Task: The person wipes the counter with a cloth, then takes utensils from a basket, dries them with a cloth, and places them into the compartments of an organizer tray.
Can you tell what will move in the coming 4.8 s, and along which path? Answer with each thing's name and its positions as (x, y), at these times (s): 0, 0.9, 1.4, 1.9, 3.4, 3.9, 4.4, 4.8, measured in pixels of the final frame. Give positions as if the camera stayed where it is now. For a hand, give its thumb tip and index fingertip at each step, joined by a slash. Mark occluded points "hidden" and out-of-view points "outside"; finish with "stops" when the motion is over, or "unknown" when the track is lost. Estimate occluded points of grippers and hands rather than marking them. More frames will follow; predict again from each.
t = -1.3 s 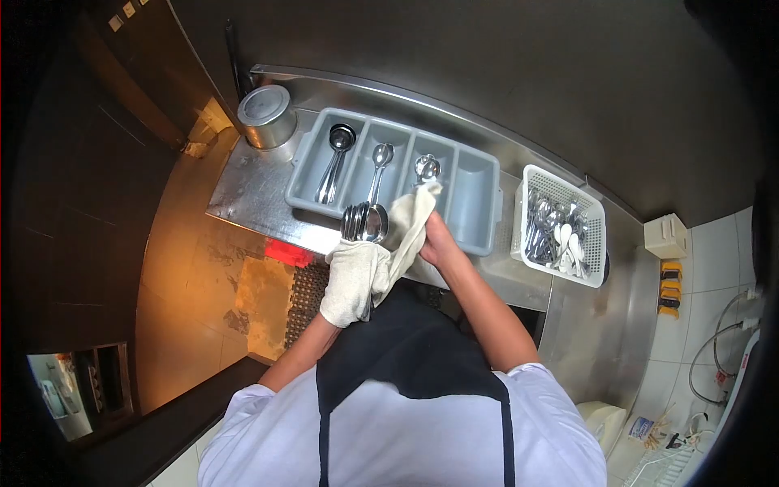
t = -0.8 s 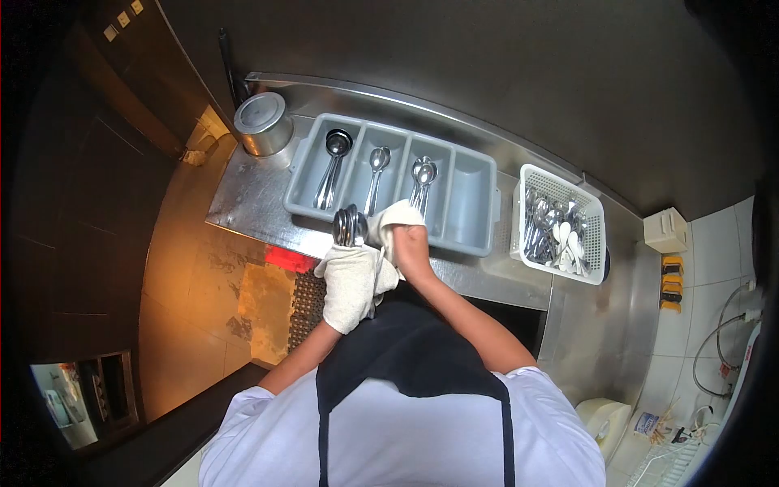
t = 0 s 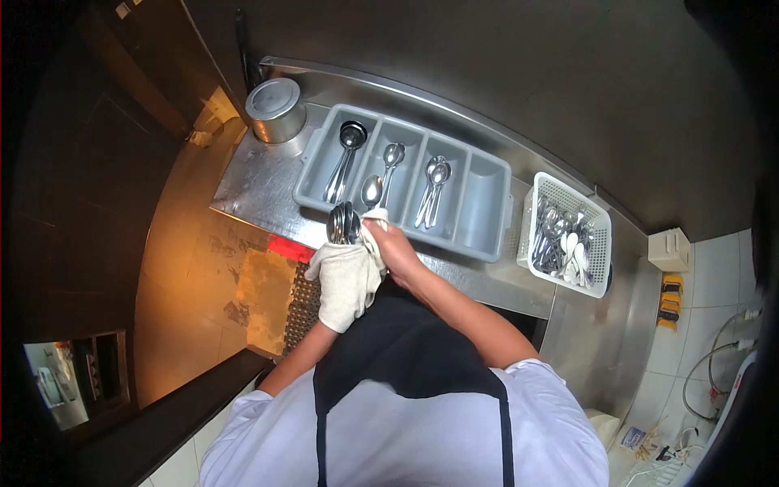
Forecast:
white cloth: (353, 268) (381, 262) (383, 260) (379, 265) (360, 268) (343, 279) (350, 271) (352, 276)
bunch of metal spoons: (343, 228) (390, 231) (372, 225) (381, 231) (350, 236) (336, 237) (342, 239) (349, 245)
metal spoon: hidden hidden hidden hidden hidden (374, 212) (386, 172) (386, 172)
left hand: (365, 263)/(365, 257) (395, 267)/(393, 276) (393, 263)/(387, 274) (394, 278)/(397, 276) (367, 271)/(363, 264) (356, 268)/(357, 265) (363, 278)/(368, 277) (364, 282)/(362, 287)
right hand: (368, 219)/(358, 225) (433, 197)/(420, 197) (426, 203)/(404, 205) (422, 207)/(411, 212) (381, 212)/(376, 207) (362, 235)/(352, 241) (362, 219)/(354, 212) (386, 214)/(370, 221)

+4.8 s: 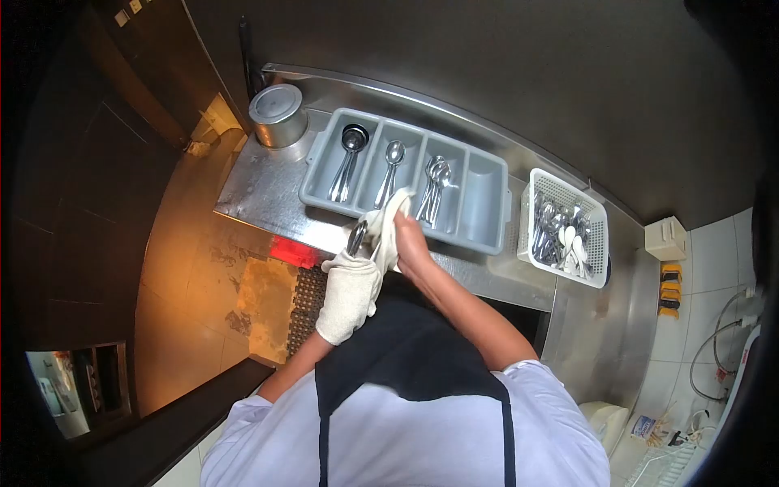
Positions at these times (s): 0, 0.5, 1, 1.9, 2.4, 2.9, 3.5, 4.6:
white cloth: (360, 270) (359, 259) (363, 262) (380, 269) (366, 278) (361, 273) (367, 278) (368, 262)
bunch of metal spoons: (357, 240) (334, 232) (353, 233) (359, 233) (362, 234) (366, 238) (372, 243) hidden
metal spoon: hidden hidden hidden hidden (398, 214) (395, 170) (395, 170) hidden
left hand: (373, 276)/(371, 280) (338, 253)/(336, 251) (370, 265)/(370, 269) (398, 261)/(403, 261) (386, 264)/(390, 270) (363, 252)/(375, 257) (388, 273)/(379, 297) (378, 257)/(375, 280)
right hand: (392, 208)/(376, 216) (382, 194)/(367, 199) (392, 201)/(382, 211) (389, 232)/(380, 231) (388, 230)/(379, 243) (364, 223)/(354, 233) (403, 189)/(393, 199) (401, 203)/(387, 211)

